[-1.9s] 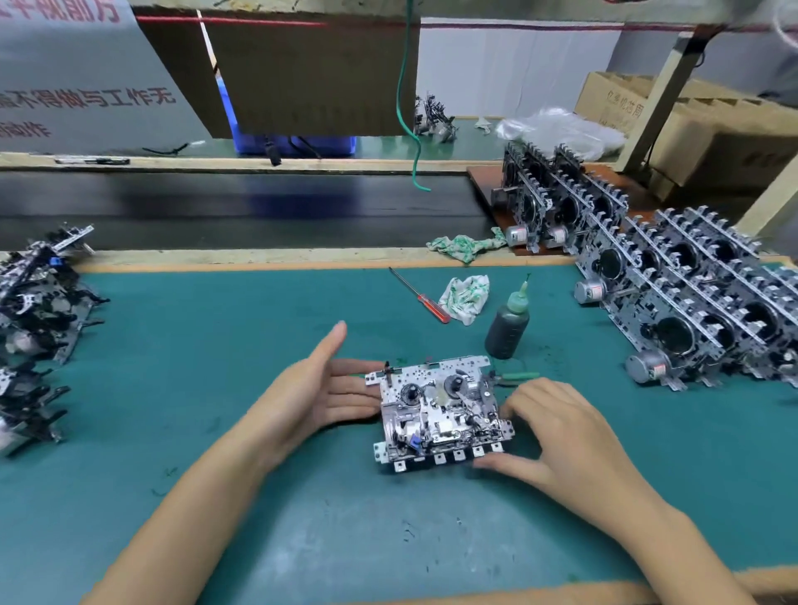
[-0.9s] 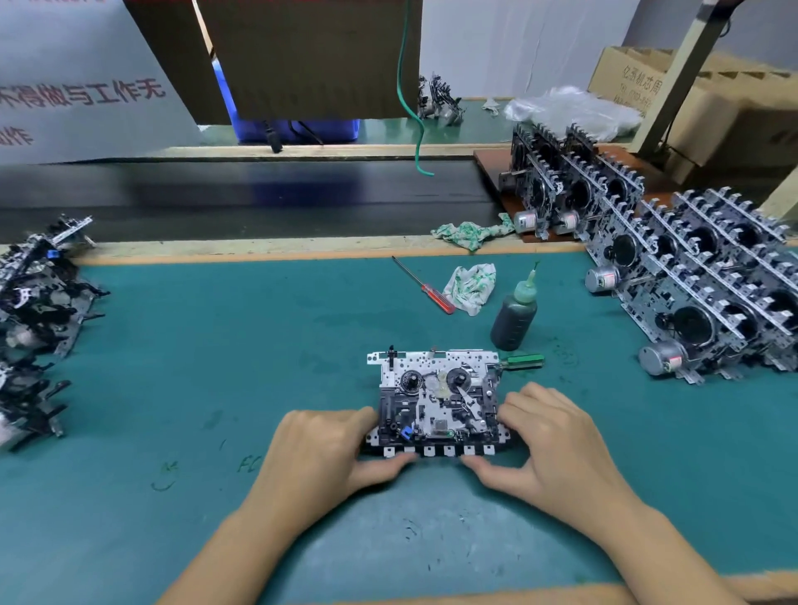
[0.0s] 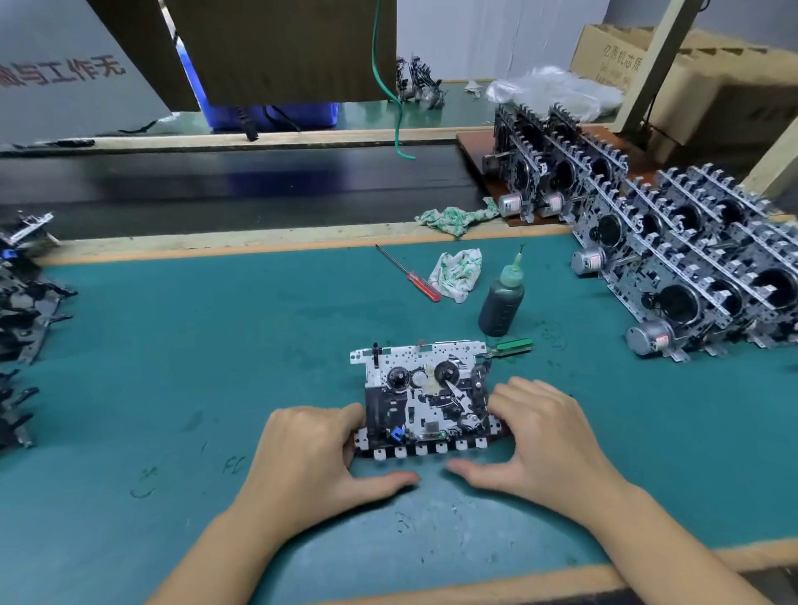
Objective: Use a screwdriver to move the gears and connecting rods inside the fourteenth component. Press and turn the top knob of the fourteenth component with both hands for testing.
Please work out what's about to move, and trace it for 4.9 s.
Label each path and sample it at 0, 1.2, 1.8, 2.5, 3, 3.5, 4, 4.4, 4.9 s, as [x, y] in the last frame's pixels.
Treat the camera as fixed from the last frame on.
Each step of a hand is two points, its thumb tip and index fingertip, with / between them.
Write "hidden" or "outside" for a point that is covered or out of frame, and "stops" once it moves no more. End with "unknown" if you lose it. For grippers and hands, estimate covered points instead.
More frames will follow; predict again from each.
metal cassette mechanism with motor: [426, 398] [421, 399] [428, 400] [437, 390] [419, 385] [432, 385] [438, 384] stops
left hand: [419, 480]/[344, 460] [417, 468]/[332, 457] [426, 477]/[347, 452] [384, 366]/[350, 435] [367, 339]/[331, 412] [432, 343]/[441, 314] [440, 358]/[465, 346] [443, 361]/[471, 343] [445, 356]/[477, 341]
right hand: [446, 454]/[506, 438] [450, 442]/[502, 439] [449, 448]/[506, 438] [498, 346]/[488, 409] [459, 338]/[504, 419] [430, 408]/[439, 355] [431, 399]/[443, 365] [432, 397]/[446, 364] [439, 390]/[446, 358]

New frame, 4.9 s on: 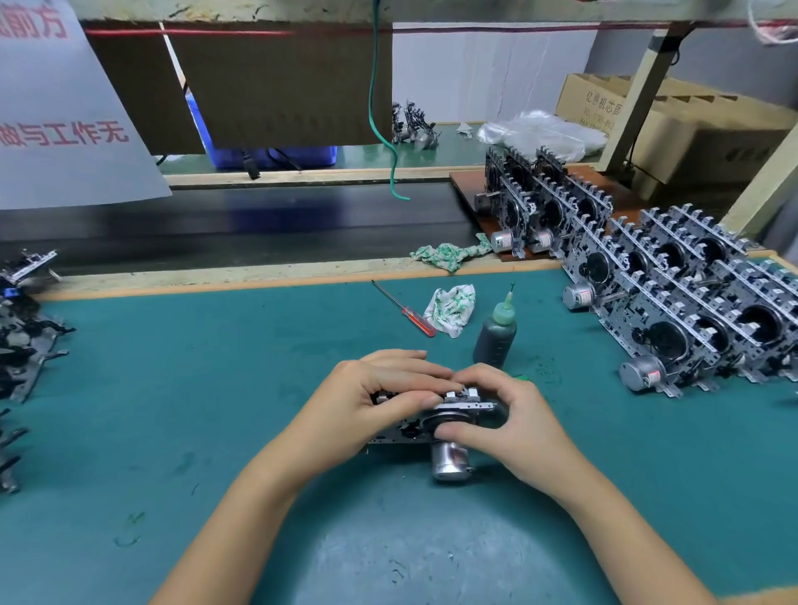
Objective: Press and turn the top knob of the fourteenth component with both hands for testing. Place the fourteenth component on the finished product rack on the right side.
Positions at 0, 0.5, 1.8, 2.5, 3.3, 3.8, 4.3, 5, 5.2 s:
metal cassette mechanism with motor: [434, 422] [432, 423] [424, 423] [422, 425] [748, 437] outside hidden hidden hidden
metal cassette mechanism with motor: [9, 452] [9, 452] [9, 452] [9, 452] [9, 452] [9, 452] [9, 452] [9, 452] outside
left hand: [439, 396]/[469, 380] [440, 394]/[469, 368] [389, 355]/[421, 362] [386, 392]/[386, 386] [747, 392]/[720, 381] outside [776, 404]/[774, 364] outside outside
right hand: [433, 430]/[440, 396] [495, 374]/[488, 412] [522, 357]/[484, 379] [466, 399]/[478, 395] [787, 437]/outside outside [790, 388]/outside [48, 446]/[51, 429] outside

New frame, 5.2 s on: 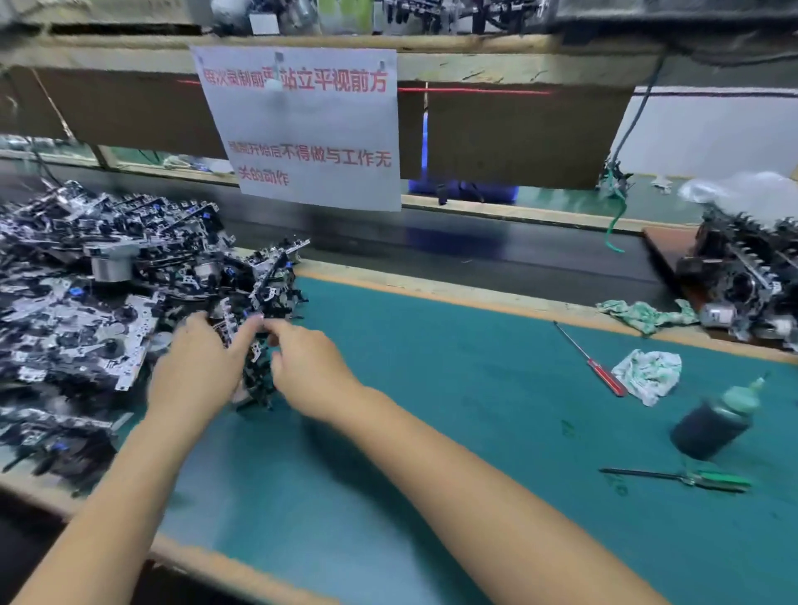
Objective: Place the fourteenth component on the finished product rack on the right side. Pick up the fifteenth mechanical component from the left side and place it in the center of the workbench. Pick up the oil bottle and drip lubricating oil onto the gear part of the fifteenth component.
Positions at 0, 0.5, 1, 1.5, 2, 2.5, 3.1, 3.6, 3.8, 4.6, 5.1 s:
metal cassette mechanism with motor: [249, 355] [336, 375] [577, 375] [595, 472] [599, 475] [590, 474] [582, 482] [578, 462] [613, 452] [555, 433] [559, 439]
green-handled screwdriver: [680, 478] [680, 478] [680, 478] [680, 478] [680, 478] [680, 478] [680, 478] [680, 478] [680, 478] [703, 516] [674, 479]
left hand: [255, 320]/[202, 330] [322, 342]/[323, 382] [574, 384]/[552, 389] [597, 565]/[592, 396] [576, 531]/[580, 394] [573, 535]/[569, 385] [565, 534]/[576, 393] [576, 432]/[556, 392] [563, 379]/[608, 445] [528, 361]/[598, 411] [540, 367]/[605, 422]
right hand: [282, 351]/[265, 322] [355, 387]/[339, 368] [683, 408]/[643, 396] [669, 465]/[657, 475] [693, 475]/[707, 506] [657, 482]/[663, 446] [596, 555]/[590, 429] [598, 533]/[582, 430] [684, 516]/[585, 470] [700, 530]/[697, 511] [621, 435]/[644, 478]

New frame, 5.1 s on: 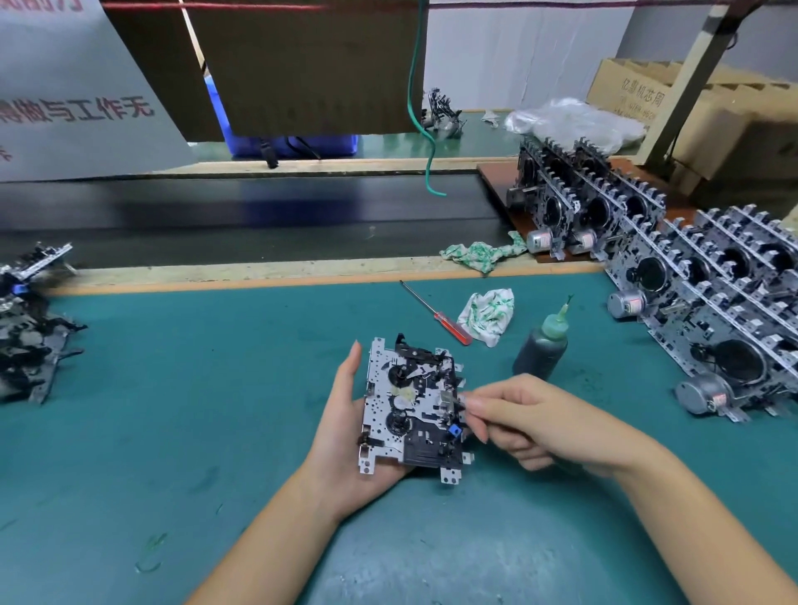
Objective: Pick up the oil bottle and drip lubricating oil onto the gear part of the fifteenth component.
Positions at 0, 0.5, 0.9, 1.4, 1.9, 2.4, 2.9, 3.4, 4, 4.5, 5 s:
metal cassette mechanism with motor: [413, 410] [415, 411] [421, 410] [422, 412] [409, 397] [404, 404] [405, 409] [406, 408] [406, 409] [409, 404] [421, 436]
green-handled screwdriver: [505, 430] [508, 444] [524, 456] [528, 455] [504, 401] [530, 434] stops
dark oil bottle with green nozzle: [541, 351] [541, 351] [541, 351] [541, 351] [541, 351] [544, 351] [554, 339] [547, 351] [543, 353] [557, 326] [531, 354]
left hand: [372, 345]/[449, 382] [380, 347]/[452, 380] [373, 351]/[453, 379] [384, 351]/[453, 380] [331, 340]/[437, 377] [366, 351]/[437, 368] [371, 355]/[438, 372] [375, 355]/[441, 375] [373, 353]/[437, 374] [347, 343]/[439, 375] [391, 348]/[474, 398]
right hand: [456, 399]/[480, 439] [455, 408]/[480, 453] [454, 409]/[498, 463] [452, 408]/[515, 450] [482, 373]/[483, 408] [503, 369]/[547, 334] [552, 326]/[527, 314] [541, 330]/[528, 348] [538, 335]/[517, 346] [535, 333]/[565, 312] [522, 398]/[507, 348]

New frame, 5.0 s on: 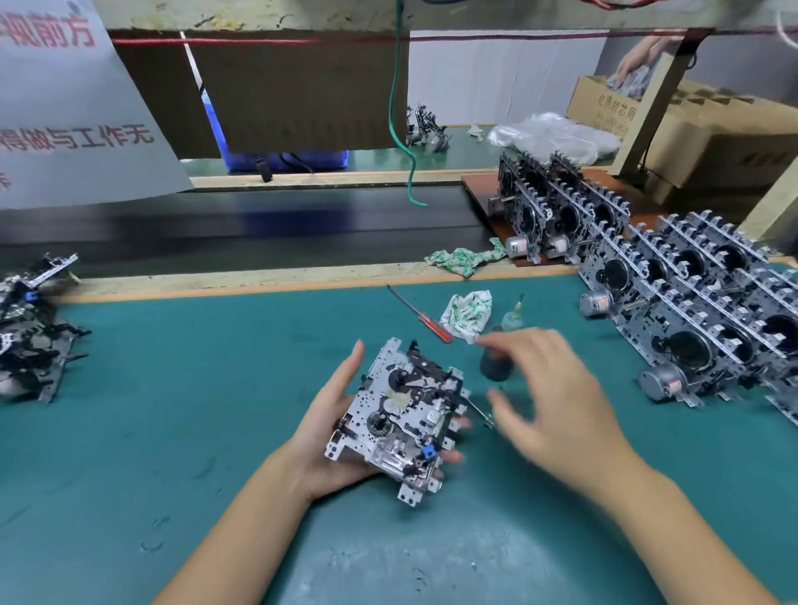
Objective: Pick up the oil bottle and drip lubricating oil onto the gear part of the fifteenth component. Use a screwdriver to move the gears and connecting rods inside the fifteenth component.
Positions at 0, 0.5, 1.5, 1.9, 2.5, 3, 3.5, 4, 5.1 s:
metal cassette mechanism with motor: [401, 420] [419, 437] [431, 429] [432, 432] [430, 433] [431, 426] [429, 429] [433, 435] [423, 416]
left hand: [373, 342]/[451, 387] [396, 419]/[343, 442] [407, 474]/[348, 485] [425, 481]/[350, 492] [435, 482]/[358, 490] [425, 505]/[358, 484] [425, 490]/[350, 484] [438, 521]/[360, 500] [378, 378]/[326, 445]
right hand: [491, 384]/[479, 341] [453, 480]/[493, 445] [461, 480]/[506, 453] [460, 479]/[514, 467] [456, 473]/[509, 463] [461, 460]/[507, 455] [461, 470]/[510, 467] [455, 474]/[511, 460] [464, 372]/[494, 442]

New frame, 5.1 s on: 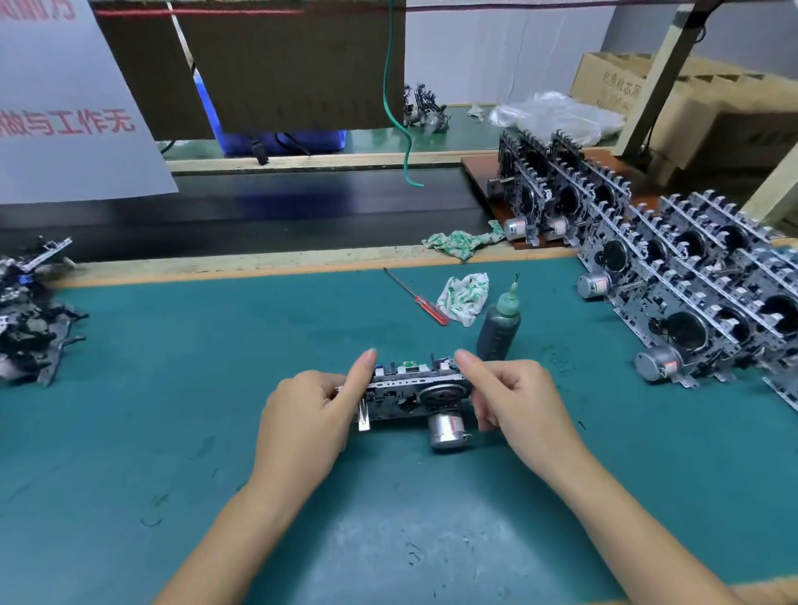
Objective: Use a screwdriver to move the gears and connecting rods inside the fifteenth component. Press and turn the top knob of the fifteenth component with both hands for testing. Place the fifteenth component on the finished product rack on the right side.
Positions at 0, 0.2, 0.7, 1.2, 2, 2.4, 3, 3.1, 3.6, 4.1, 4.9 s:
metal cassette mechanism with motor: [416, 395] [419, 391] [429, 392] [426, 392] [429, 393] [429, 391] [416, 396] [413, 399] [600, 422] outside outside
left hand: [371, 357]/[321, 424] [375, 352]/[329, 399] [425, 363]/[451, 360] [426, 365]/[457, 355] [426, 364]/[455, 356] [425, 360]/[455, 356] [399, 366]/[404, 361] [394, 368]/[399, 367] [574, 370]/[565, 369] outside [436, 399]/[455, 384]
right hand: [458, 352]/[487, 421] [449, 379]/[499, 398] [433, 398]/[435, 361] [433, 398]/[435, 362] [425, 405]/[433, 371] [458, 405]/[468, 386] [428, 373]/[462, 366] [418, 375]/[463, 366] [603, 403]/[663, 422] outside [475, 430]/[486, 434]

